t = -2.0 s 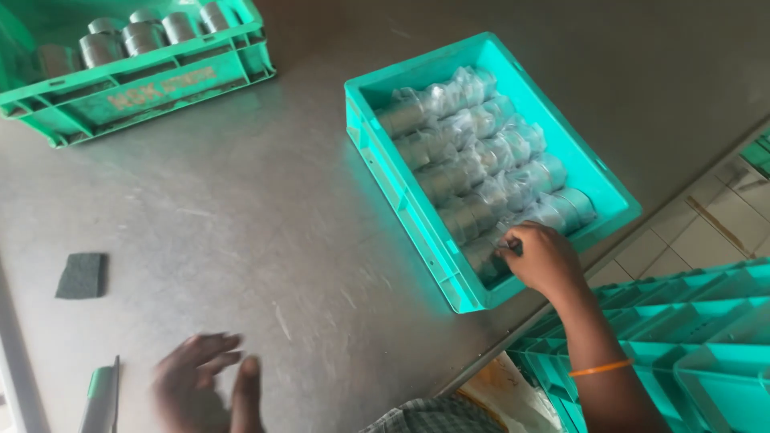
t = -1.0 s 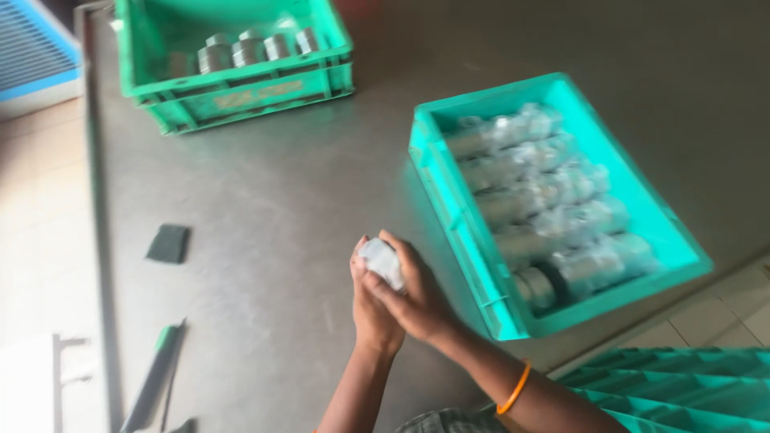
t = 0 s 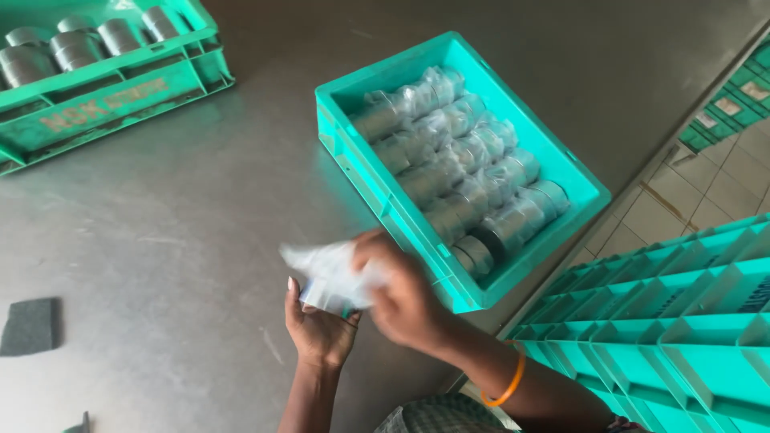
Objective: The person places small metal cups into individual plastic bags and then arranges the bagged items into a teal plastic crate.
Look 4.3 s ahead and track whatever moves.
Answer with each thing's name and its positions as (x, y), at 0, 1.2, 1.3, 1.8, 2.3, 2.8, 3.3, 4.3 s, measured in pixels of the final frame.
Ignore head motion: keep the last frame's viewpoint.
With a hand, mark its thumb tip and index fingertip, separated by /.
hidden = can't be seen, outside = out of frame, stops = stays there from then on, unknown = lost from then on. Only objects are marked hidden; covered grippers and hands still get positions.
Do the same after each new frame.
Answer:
small metal cup: (327, 295) (241, 285) stops
small metal cup: (472, 256) (307, 364) (313, 357) (319, 357) (320, 340) (260, 316) (250, 337) (250, 337)
small metal cup: hidden hidden hidden hidden hidden (465, 216) (364, 306) (326, 323)
bunch of clear plastic bags: (337, 272) (387, 410) (376, 420) (384, 398) (488, 249) (511, 270) (459, 340) (493, 230)
left hand: (276, 283)/(327, 263) (261, 369)/(293, 326) (250, 390)/(286, 337) (234, 359)/(288, 315) (272, 326)/(309, 327) (288, 331)/(273, 326) (312, 313)/(357, 275) (273, 293)/(318, 294)
right hand: (364, 283)/(372, 276) (329, 355)/(327, 328) (324, 376)/(319, 349) (335, 353)/(325, 321) (478, 223)/(477, 197) (473, 245)/(471, 206) (421, 284)/(398, 247) (480, 212)/(487, 196)

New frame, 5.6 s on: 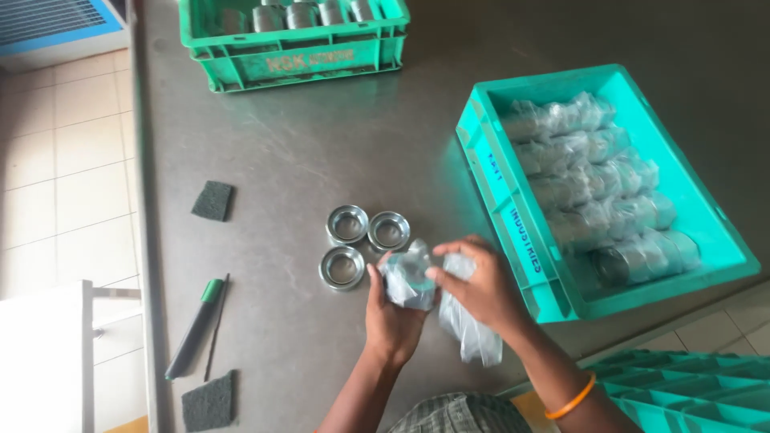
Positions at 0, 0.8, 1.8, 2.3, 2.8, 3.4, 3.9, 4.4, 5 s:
small metal cup: (409, 279) (429, 304) (406, 258) (396, 230) stops
small metal cup: hidden hidden (624, 229) (421, 267) (416, 317) hidden hidden (372, 257) (372, 257)
small metal cup: hidden hidden hidden hidden hidden hidden (632, 241) (420, 256) (417, 266)
bunch of clear plastic bags: (469, 322) (473, 343) (655, 284) (462, 343) (475, 320) (658, 250) (664, 292) (464, 324) (483, 327)
left hand: (373, 262)/(409, 244) (401, 272)/(441, 275) (404, 248)/(408, 230) (384, 262)/(408, 244) (386, 282)/(424, 282) (438, 297)/(433, 264) (425, 264)/(426, 245) (389, 249)/(404, 231) (399, 254)/(436, 250)
right hand: (433, 272)/(441, 248) (459, 300)/(465, 288) (627, 236)/(631, 217) (420, 292)/(432, 255) (461, 303)/(481, 288) (612, 239)/(632, 204) (633, 242)/(644, 219) (420, 278)/(431, 242) (448, 298)/(468, 287)

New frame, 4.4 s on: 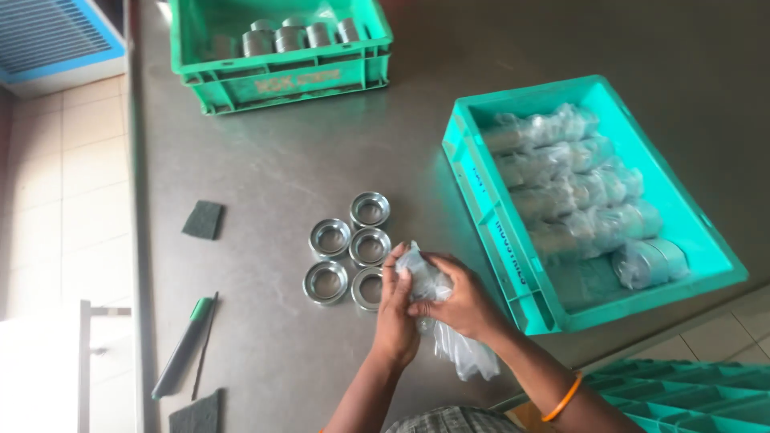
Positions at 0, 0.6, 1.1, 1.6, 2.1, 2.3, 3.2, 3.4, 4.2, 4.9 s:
small metal cup: (415, 274) (413, 284) (432, 242) (430, 226) (420, 205) stops
small metal cup: hidden hidden hidden hidden (436, 253) (420, 259) (424, 291) (423, 275) (428, 303) (420, 254)
small metal cup: hidden hidden hidden hidden hidden hidden (654, 241) (654, 241) (654, 241) (540, 271)
bunch of clear plastic bags: (462, 345) (482, 347) (678, 258) (658, 256) (480, 300) (450, 309) (482, 327) (459, 335) (467, 330) (641, 265)
left hand: (382, 269)/(398, 249) (395, 272)/(432, 266) (443, 254)/(429, 249) (437, 252)/(431, 235) (413, 227)/(444, 222) (382, 245)/(414, 236) (400, 263)/(432, 240) (402, 264)/(431, 247) (396, 267)/(441, 266) (448, 268)/(436, 234)
right hand: (415, 298)/(426, 260) (445, 317)/(465, 306) (685, 202)/(689, 185) (634, 234)/(634, 225) (473, 253)/(468, 226) (431, 266)/(436, 236) (444, 275)/(429, 268) (429, 281)/(440, 251) (445, 291)/(466, 280) (633, 246)/(654, 236)

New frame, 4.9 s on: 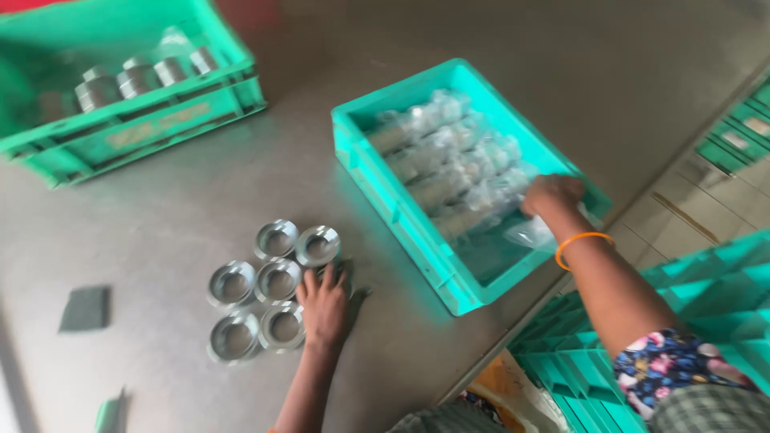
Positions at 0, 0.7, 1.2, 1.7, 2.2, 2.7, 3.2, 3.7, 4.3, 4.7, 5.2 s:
small metal cup: (337, 286) (315, 273) stops
small metal cup: (428, 287) (336, 348) (317, 347) (337, 315) (350, 314) (312, 326) (307, 312) (298, 305) stops
small metal cup: hidden hidden hidden hidden hidden hidden (455, 225) (453, 222) (337, 344) (328, 342) (337, 354)
bunch of clear plastic bags: (539, 229) (418, 376) (381, 398) (379, 375) (472, 241) (488, 273) (517, 282) (499, 274) (417, 381) (380, 407) (388, 382)
left hand: (367, 291)/(345, 261) (305, 337)/(337, 303) (304, 347)/(308, 307) (304, 309)/(349, 285) (319, 301)/(349, 295) (338, 343)/(321, 333) (325, 333)/(307, 320) (323, 329)/(304, 314) (286, 341)/(329, 301) (277, 352)/(303, 306) (305, 336)/(343, 319)
right hand: (527, 214)/(542, 199) (364, 347)/(366, 325) (342, 359)/(335, 330) (338, 338)/(357, 316) (455, 223)/(453, 184) (433, 249)/(429, 236) (484, 259)/(481, 247) (470, 245)/(467, 229) (361, 342)/(363, 331) (340, 374)/(338, 339) (347, 385)/(369, 351)

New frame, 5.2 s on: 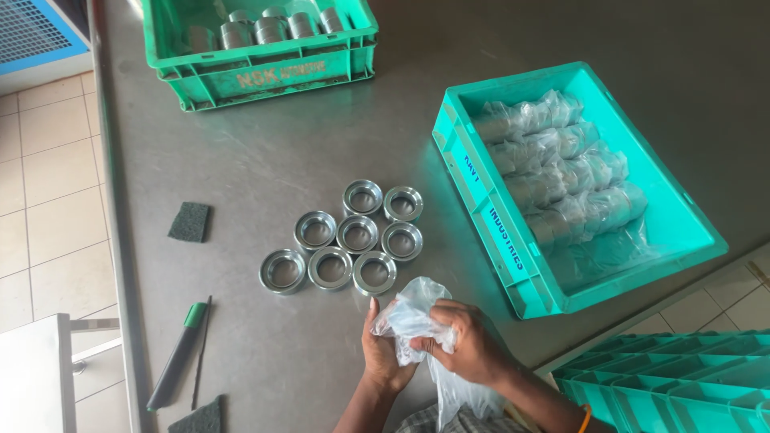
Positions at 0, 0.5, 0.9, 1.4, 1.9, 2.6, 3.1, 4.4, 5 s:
small metal cup: (403, 327) (389, 325) (344, 313) (321, 290) (312, 287) stops
small metal cup: hidden hidden hidden (543, 234) (438, 287) (380, 343) (385, 324) (351, 284) (354, 277)
small metal cup: hidden hidden hidden hidden hidden hidden hidden (564, 221) (401, 304)
bunch of clear plastic bags: (451, 367) (537, 299) (576, 280) (587, 284) (503, 354) (437, 397) (578, 312) (597, 297) (465, 371)
left hand: (370, 302)/(410, 296) (350, 307)/(380, 312) (360, 335)/(353, 327) (340, 304)/(330, 265) (396, 287)/(430, 254) (348, 322)/(381, 292) (350, 307)/(377, 314) (401, 285)/(384, 253) (360, 302)/(386, 283)
right hand: (409, 358)/(436, 332) (567, 269)/(574, 213) (537, 235)/(536, 221) (541, 238)/(540, 232) (483, 289)/(457, 245) (402, 360)/(392, 333) (527, 267)/(540, 213) (571, 242)/(570, 213) (429, 325)/(420, 299)

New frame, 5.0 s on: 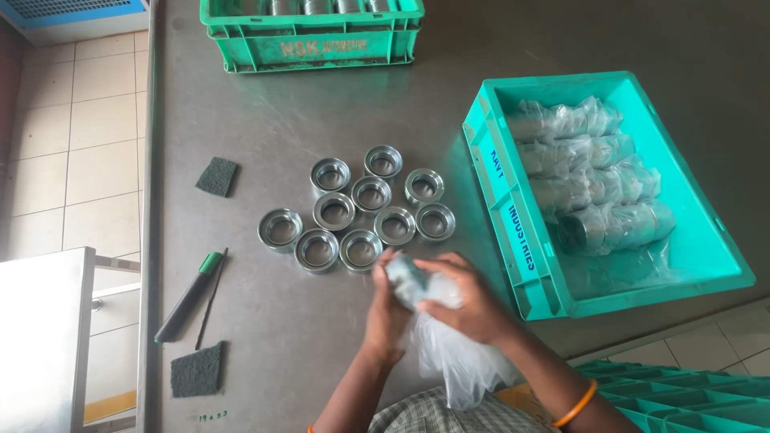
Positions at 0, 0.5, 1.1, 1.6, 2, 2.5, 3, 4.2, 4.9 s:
small metal cup: (405, 281) (410, 293) (415, 289) (425, 263) (417, 262) (417, 262) hidden hidden hidden
bunch of clear plastic bags: (457, 351) (449, 345) (560, 304) (635, 279) (624, 278) (628, 284) (650, 277) hidden (632, 424)
single clear plastic bag: hidden hidden hidden hidden hidden hidden hidden (585, 199) (595, 229)
left hand: (366, 270)/(394, 257) (346, 263)/(412, 246) (376, 266)/(412, 271) (443, 289)/(436, 278) (353, 237)/(350, 232) (353, 245)/(349, 243) (518, 222)/(515, 198) (556, 203)/(555, 187) (569, 222)/(567, 214)
right hand: (429, 300)/(425, 275) (429, 309)/(430, 297) (555, 277)/(570, 268) (633, 233)/(663, 224) (622, 232)/(649, 223) (622, 232)/(647, 219) (680, 249)/(677, 230) (623, 414)/(591, 411) outside/(613, 408)

